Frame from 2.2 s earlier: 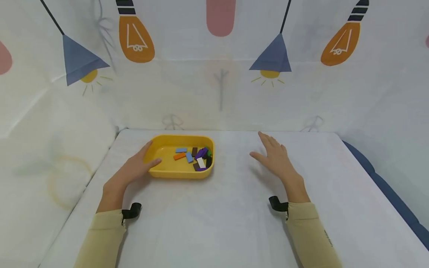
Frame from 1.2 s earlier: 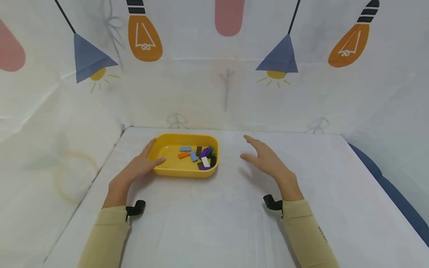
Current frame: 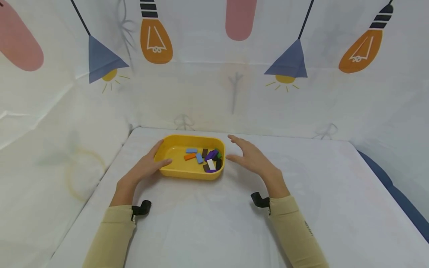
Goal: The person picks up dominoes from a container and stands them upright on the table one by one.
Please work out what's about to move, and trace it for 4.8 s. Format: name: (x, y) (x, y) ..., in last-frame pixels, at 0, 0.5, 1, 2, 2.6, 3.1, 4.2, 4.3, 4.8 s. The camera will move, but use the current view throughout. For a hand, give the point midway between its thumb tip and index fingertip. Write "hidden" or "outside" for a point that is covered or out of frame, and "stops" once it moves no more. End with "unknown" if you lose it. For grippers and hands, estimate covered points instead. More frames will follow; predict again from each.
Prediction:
right hand: (228, 146) (219, 149) (211, 151) (205, 160) (206, 167) stops

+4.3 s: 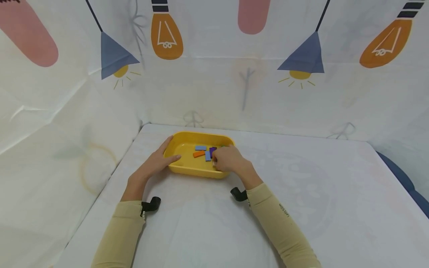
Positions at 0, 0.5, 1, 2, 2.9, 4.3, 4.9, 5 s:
white domino: hidden hidden (212, 156) (230, 142) (244, 142) (246, 147) stops
right hand: (215, 166) (215, 163) (213, 160) (230, 146) (245, 145) (248, 150) stops

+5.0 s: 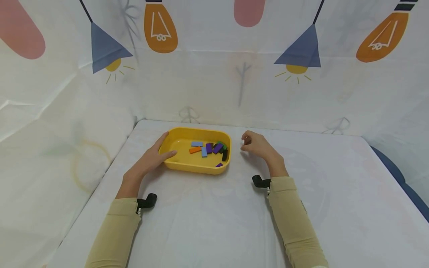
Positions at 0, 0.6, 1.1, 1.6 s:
right hand: (243, 145) (246, 138) (242, 133) (228, 139)

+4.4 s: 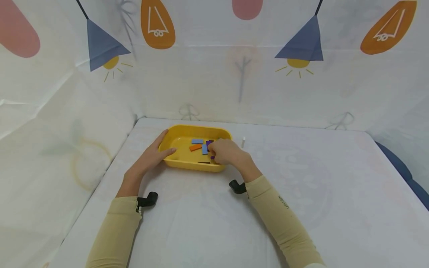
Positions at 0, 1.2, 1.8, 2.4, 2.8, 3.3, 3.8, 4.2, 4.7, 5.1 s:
purple domino: hidden (216, 142) (234, 131) (248, 131) (251, 131) (251, 133) (249, 137) (248, 140) stops
right hand: (214, 159) (212, 144) (229, 133) (244, 130) (248, 132) (249, 136) (250, 137) (250, 139) stops

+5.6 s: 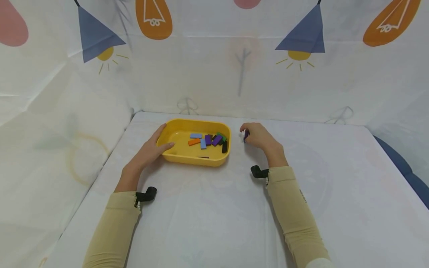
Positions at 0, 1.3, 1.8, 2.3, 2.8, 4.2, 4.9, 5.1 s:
right hand: (245, 136) (245, 130) (238, 125) (221, 134) (212, 146) (213, 150) stops

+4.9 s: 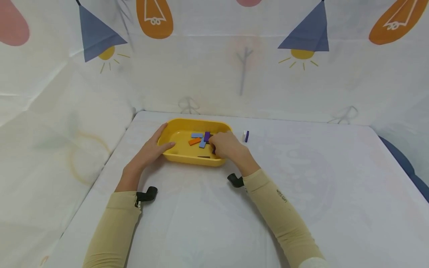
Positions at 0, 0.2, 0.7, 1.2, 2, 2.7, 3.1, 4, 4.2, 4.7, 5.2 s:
purple domino: hidden hidden hidden hidden hidden (213, 144) (215, 141) (225, 132) (226, 131) (232, 128) (239, 127)
right hand: (215, 151) (215, 152) (215, 153) (214, 152) (214, 151) (212, 149) (213, 146) (223, 136) (225, 134) (231, 130) (239, 127)

